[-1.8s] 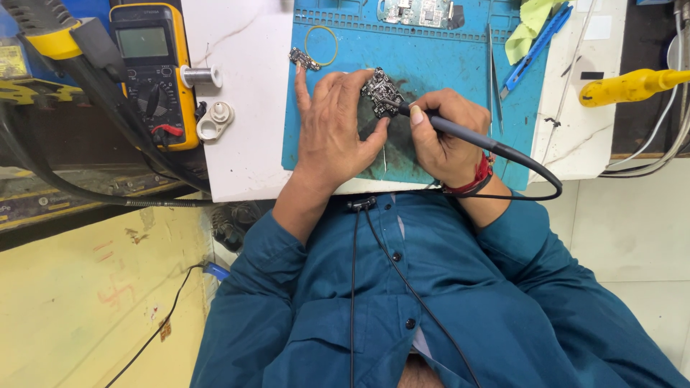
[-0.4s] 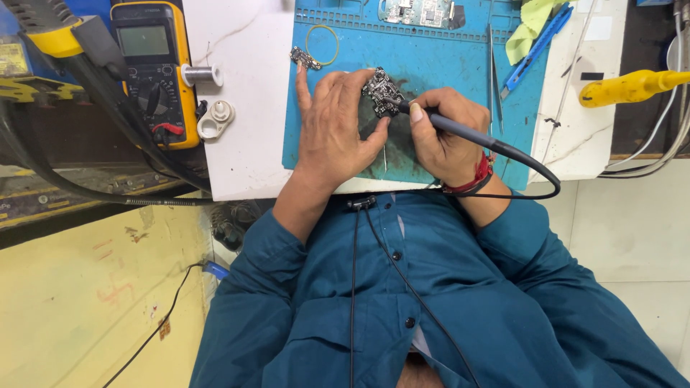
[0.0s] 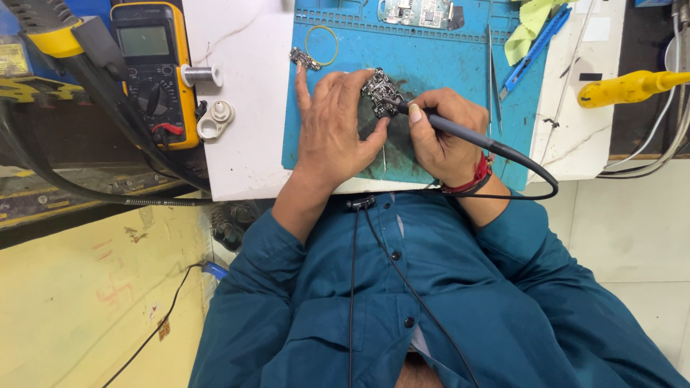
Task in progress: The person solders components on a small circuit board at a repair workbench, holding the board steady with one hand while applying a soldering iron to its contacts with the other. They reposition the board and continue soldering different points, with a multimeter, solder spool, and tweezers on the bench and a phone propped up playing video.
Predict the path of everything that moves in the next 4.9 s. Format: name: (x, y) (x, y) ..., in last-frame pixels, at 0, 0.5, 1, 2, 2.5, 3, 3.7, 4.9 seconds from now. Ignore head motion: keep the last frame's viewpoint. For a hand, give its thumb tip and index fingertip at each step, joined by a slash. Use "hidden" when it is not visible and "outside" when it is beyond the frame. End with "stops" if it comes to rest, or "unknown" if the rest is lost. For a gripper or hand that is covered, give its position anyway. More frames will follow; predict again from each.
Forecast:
grey soldering iron: (453, 127) (452, 129) (461, 129) (453, 131) (450, 130) (464, 116) stops
right hand: (414, 105)/(417, 107) (415, 107)/(418, 109) (421, 107)/(424, 108) (414, 106)/(417, 108) (412, 107)/(415, 109) (432, 94)/(444, 75) (421, 97)/(425, 102) (430, 93)/(435, 89)

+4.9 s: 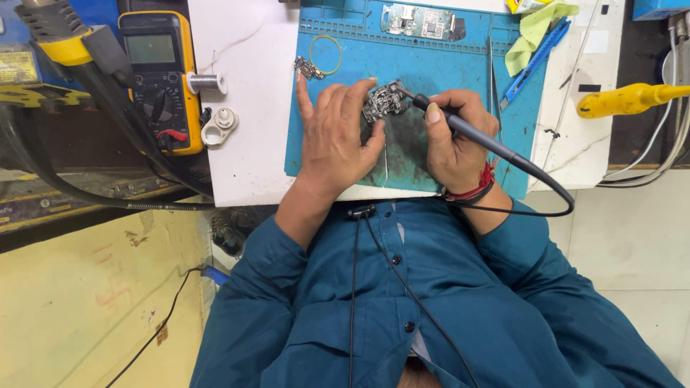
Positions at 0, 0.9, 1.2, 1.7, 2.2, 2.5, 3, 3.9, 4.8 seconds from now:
small black circuit board: (385, 101) (393, 91) (391, 88) (389, 89) (388, 84) stops
grey soldering iron: (466, 128) (469, 120) (465, 119) (462, 118) (471, 104) (461, 108) stops
left hand: (382, 124)/(372, 79) (392, 115)/(390, 57) (393, 113)/(386, 55) (392, 115)/(383, 55) (391, 109)/(380, 51) stops
right hand: (433, 105)/(437, 100) (435, 99)/(440, 100) (428, 96)/(435, 96) (423, 97)/(431, 97) (444, 81)/(445, 67) (420, 85)/(431, 76) (419, 89)/(425, 88) stops

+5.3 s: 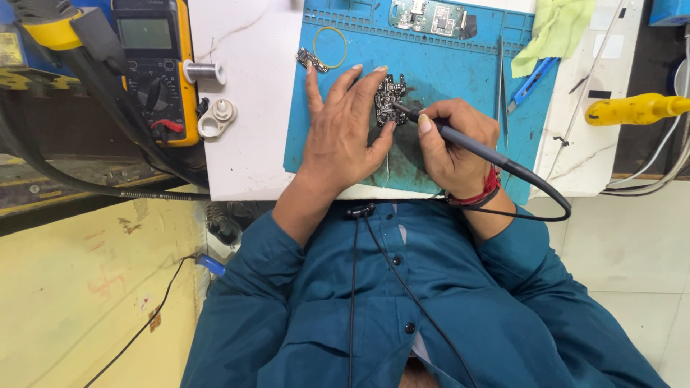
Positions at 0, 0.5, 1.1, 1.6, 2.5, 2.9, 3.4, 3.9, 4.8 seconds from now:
grey soldering iron: (461, 140) (461, 138) (459, 139) (457, 140) (480, 140) (469, 137) (459, 137) (457, 138) (479, 127)
left hand: (391, 126)/(380, 68) (390, 125)/(380, 68) (389, 125)/(376, 68) (389, 125)/(379, 69) (389, 125)/(385, 74) (384, 117)/(385, 72) stops
right hand: (423, 114)/(428, 114) (423, 113)/(429, 113) (423, 113)/(427, 112) (421, 113)/(426, 111) (446, 110)/(448, 109) (431, 111)/(438, 113) (423, 111)/(430, 110) (422, 111)/(427, 112) (444, 95)/(446, 96)

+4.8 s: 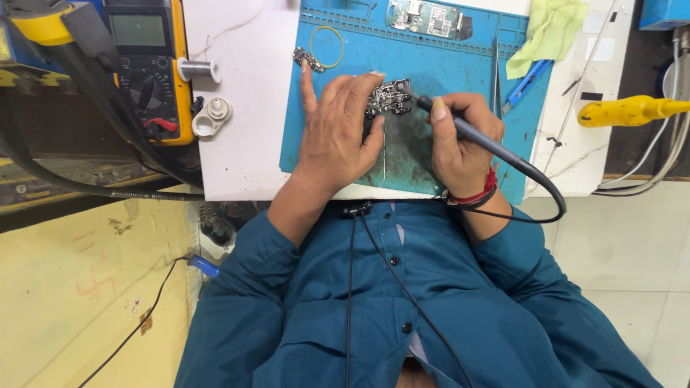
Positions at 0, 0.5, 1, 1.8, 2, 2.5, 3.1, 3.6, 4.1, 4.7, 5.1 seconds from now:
grey soldering iron: (472, 134) (456, 133) (454, 134) stops
right hand: (438, 102)/(441, 103) (422, 104)/(427, 108) (421, 103)/(427, 107) (419, 105)/(425, 107) (420, 102)/(426, 106) (421, 105)/(432, 98) (407, 116)/(419, 110) (408, 113)/(418, 109) (413, 112)/(421, 107) stops

